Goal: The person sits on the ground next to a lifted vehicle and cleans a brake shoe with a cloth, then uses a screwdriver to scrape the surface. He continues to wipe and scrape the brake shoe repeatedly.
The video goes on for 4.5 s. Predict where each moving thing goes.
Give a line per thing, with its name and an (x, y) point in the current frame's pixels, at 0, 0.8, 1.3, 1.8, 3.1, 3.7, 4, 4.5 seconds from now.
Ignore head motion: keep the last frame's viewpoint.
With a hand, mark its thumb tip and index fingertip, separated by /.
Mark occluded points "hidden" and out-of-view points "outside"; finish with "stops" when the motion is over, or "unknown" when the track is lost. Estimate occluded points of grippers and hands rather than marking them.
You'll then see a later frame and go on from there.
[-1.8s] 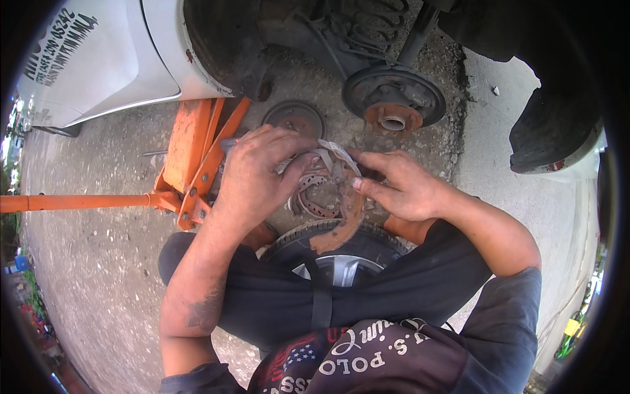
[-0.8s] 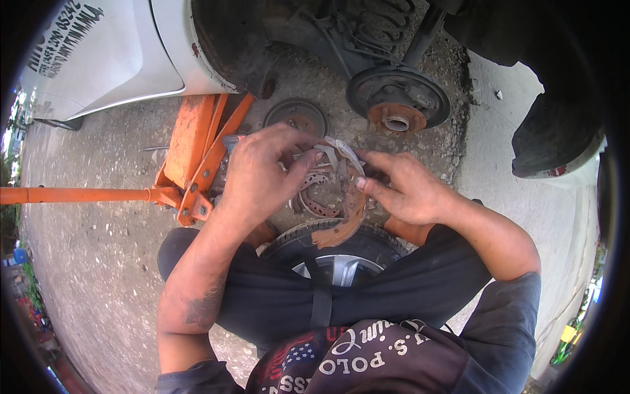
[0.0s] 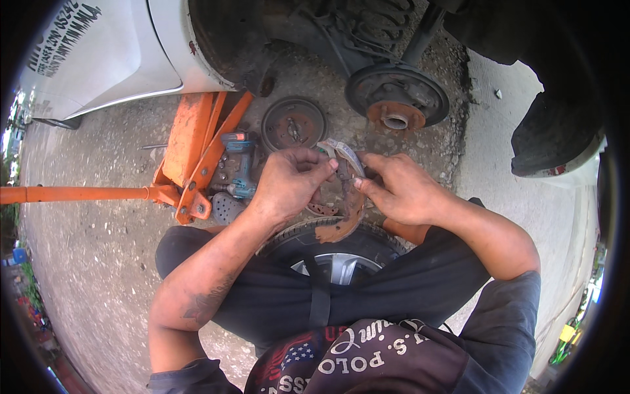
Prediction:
rusty brake shoe with white lining: (353, 193) (361, 187) (358, 175) (359, 173) (372, 198) (329, 125) (294, 137) (262, 103)
small grey metal adjuster lever: (333, 158) (327, 150) (317, 149) (315, 144) hidden hidden hidden hidden
left hand: (333, 161)/(329, 169) (332, 158)/(329, 163) (326, 149)/(324, 158) (324, 145)/(323, 161) (354, 171)/(351, 167) (340, 195)/(330, 154) (270, 149)/(283, 117) (273, 125)/(280, 112)
right hand: (359, 182)/(369, 175) (359, 166)/(365, 162) (356, 163)/(355, 136) (348, 158)/(341, 157) (355, 160)/(363, 166) (332, 144)/(346, 150) (318, 153)/(326, 146) (328, 157)/(331, 145)

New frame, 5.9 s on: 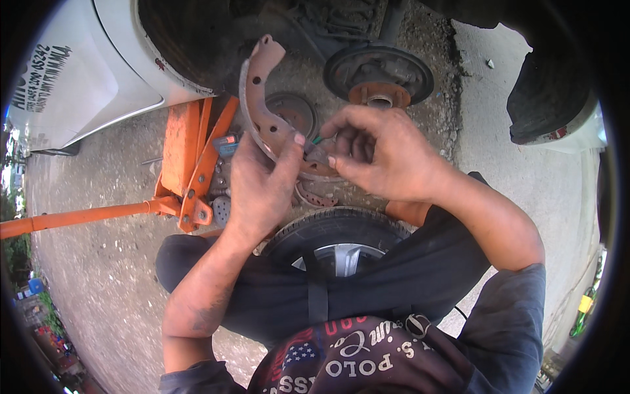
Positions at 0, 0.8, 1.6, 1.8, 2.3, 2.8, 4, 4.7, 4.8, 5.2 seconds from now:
rusty brake shoe with white lining: (266, 126) (164, 118) (146, 119) (134, 137) (145, 144) (163, 162) (149, 147) (209, 139) (214, 130) (226, 109)
green-handled screwdriver: (316, 141) (314, 148) (337, 169) (364, 121) (322, 139) (310, 147) (272, 128) (262, 162) (268, 156) (278, 151)
left hand: (294, 137)/(286, 132) (209, 125)/(207, 128) (118, 119)/(160, 97) (85, 157)/(138, 122) (156, 105)/(156, 127) (158, 102)/(162, 126) (160, 122)/(160, 131) (203, 123)/(190, 132) (209, 124)/(196, 125) (235, 121)/(227, 103)
right hand: (337, 163)/(337, 145) (335, 152)/(330, 145) (362, 160)/(365, 158) (382, 137)/(381, 117) (385, 184)/(326, 124) (351, 190)/(318, 132) (278, 128)/(286, 130) (274, 174)/(294, 162) (281, 179)/(293, 153) (312, 181)/(325, 151)

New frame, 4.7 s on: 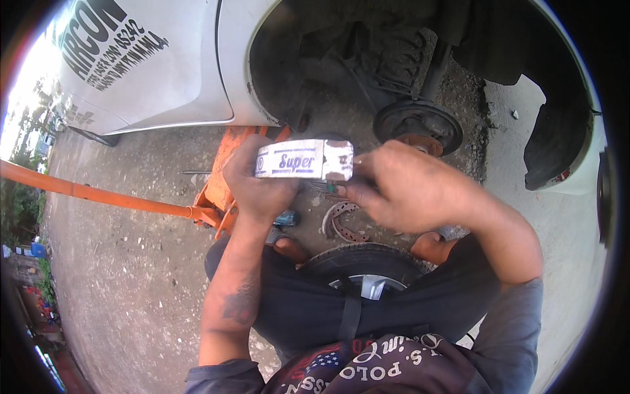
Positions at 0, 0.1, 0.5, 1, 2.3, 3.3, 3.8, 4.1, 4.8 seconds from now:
rusty brake shoe with white lining: (295, 161) (299, 154) (305, 140) (332, 140) (334, 157) (325, 150) (270, 137) (229, 151) (283, 198)
green-handled screwdriver: (330, 187) (336, 183) (343, 181) (361, 182) (364, 206) (356, 201) (383, 184) (379, 196) (355, 208)
left hand: (293, 146)/(280, 151) (296, 149)/(284, 147) (312, 151)/(305, 135) (335, 144)/(328, 157) (336, 153)/(327, 172) (333, 156)/(319, 159) (250, 106)/(277, 120) (178, 113)/(218, 115) (282, 196)/(289, 201)
right hand: (349, 195)/(359, 189) (354, 198)/(360, 182) (370, 205)/(380, 185) (381, 190)/(383, 192) (382, 225)/(371, 198) (365, 214)/(371, 201) (386, 196)/(388, 179) (393, 207)/(394, 195) (289, 219)/(292, 218)

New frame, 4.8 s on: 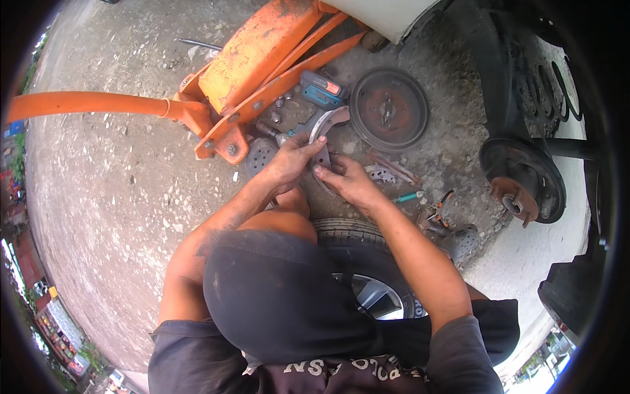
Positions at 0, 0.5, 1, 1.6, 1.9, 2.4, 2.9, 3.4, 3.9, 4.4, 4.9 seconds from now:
rusty brake shoe with white lining: (321, 136) (375, 186) (416, 187) (431, 183) (421, 191) stops
brake shoe with white lining and pin: (379, 174) (379, 174) (379, 174) (379, 174) (379, 174) (379, 174) (379, 174) (353, 176) (492, 161) (503, 256) (499, 240)
small grey metal adjuster lever: hidden hidden hidden hidden hidden (347, 188) (362, 191) (379, 188) (479, 199) (548, 252) (526, 258)
left hand: (321, 134)/(324, 141) (263, 129)/(262, 127) (263, 125)/(262, 121) (259, 125)/(259, 124) (301, 168)/(301, 159) (344, 185)/(345, 193) (355, 187)/(361, 191) (344, 186)/(332, 180) (484, 192)/(480, 122) (480, 273)/(493, 223) (490, 255)/(493, 206)
right hand: (317, 170)/(317, 164) (378, 210)/(390, 195) (403, 210)/(414, 209) (416, 201)/(431, 198) (390, 197)/(398, 178) (351, 196)/(352, 182) (363, 192)/(359, 189) (386, 186)/(382, 183) (476, 218)/(472, 208) (545, 260)/(547, 240) (522, 266)/(526, 246)

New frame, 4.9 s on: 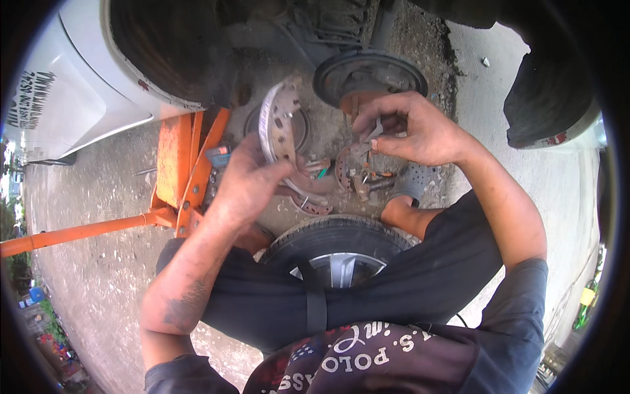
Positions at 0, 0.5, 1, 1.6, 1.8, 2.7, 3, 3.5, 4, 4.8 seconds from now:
rusty brake shoe with white lining: (342, 167) (342, 167) (342, 167) (344, 167) (340, 163) (337, 187) (333, 181) (363, 114) (376, 97) (367, 105)
brake shoe with white lining and pin: (279, 153) (266, 139) (260, 132) (280, 158) (280, 150) (303, 148) (303, 144) (249, 134) stops
small grey metal adjuster lever: (373, 134) (379, 164) (367, 162) hidden hidden hidden hidden hidden hidden hidden
left hand: (292, 166)/(290, 136) (277, 159)/(278, 129) (271, 153)/(272, 124) (263, 178)/(259, 164) (266, 175)/(266, 159) (328, 190)/(305, 140) (343, 198)/(315, 137) (299, 153)/(271, 118) (232, 103)/(270, 117) (214, 100)/(277, 127)
right hand: (376, 142)/(360, 127) (386, 170)/(376, 166) (383, 170)/(385, 171) (339, 195)/(354, 184) (339, 183)/(351, 174) (337, 172)/(340, 212) (346, 176)/(347, 204) (367, 149)/(364, 144) (362, 130)/(361, 128) (350, 147)/(355, 141)

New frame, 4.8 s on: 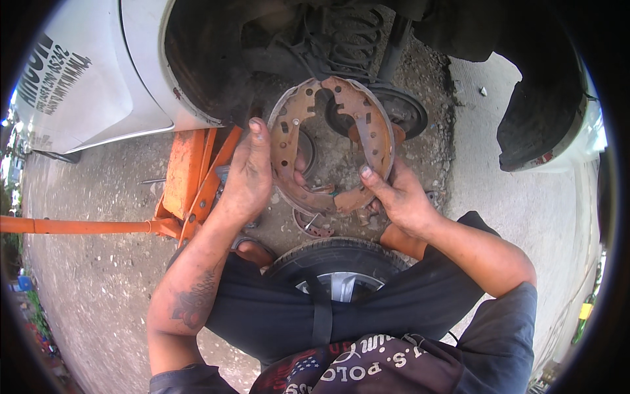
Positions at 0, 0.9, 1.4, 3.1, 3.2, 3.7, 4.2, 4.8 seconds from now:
rusty brake shoe with white lining: (375, 133) (384, 131) (376, 151) (358, 214) (358, 215) (351, 226) (354, 239) (355, 237)
brake shoe with white lining and pin: (282, 150) (308, 202) (322, 268) (314, 271) stops
small grey metal adjuster lever: hidden hidden hidden (353, 167) (355, 164) (344, 189) (344, 210) (336, 199)
left hand: (251, 116)/(297, 147) (322, 206)/(307, 200) (327, 266)/(326, 246) (345, 165)/(344, 177) (344, 164)/(343, 177) (347, 167)/(340, 190) (347, 174)/(345, 199) (344, 177)/(344, 195)
right hand: (360, 169)/(363, 165) (373, 146)/(371, 155) (364, 163)/(367, 169) (360, 176)/(349, 143) (358, 173)/(349, 143) (357, 188)/(332, 178) (351, 202)/(317, 198) (346, 196)/(325, 182)

